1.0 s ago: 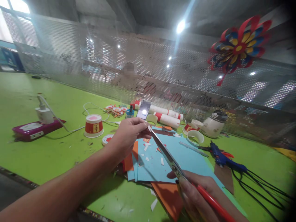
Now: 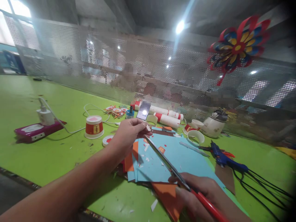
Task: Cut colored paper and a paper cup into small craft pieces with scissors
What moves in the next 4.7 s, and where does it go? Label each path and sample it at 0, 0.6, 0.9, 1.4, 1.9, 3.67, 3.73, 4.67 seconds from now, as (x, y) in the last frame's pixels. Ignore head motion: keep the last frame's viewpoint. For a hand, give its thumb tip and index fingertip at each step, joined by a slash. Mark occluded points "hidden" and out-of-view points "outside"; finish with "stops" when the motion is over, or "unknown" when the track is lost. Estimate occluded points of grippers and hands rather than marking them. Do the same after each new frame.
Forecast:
red-handled scissors: (180, 179) (179, 171) (179, 171) (180, 171) (180, 172) hidden hidden (178, 172)
right hand: (174, 189)/(174, 202) (177, 177)/(168, 176) stops

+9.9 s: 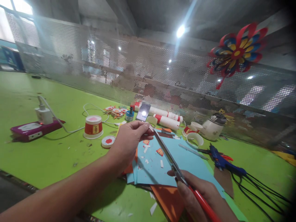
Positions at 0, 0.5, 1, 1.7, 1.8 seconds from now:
right hand: (176, 180)/(168, 178) (174, 181)/(167, 177) (175, 181)/(167, 178) (175, 178)/(167, 184) (174, 178)/(169, 187)

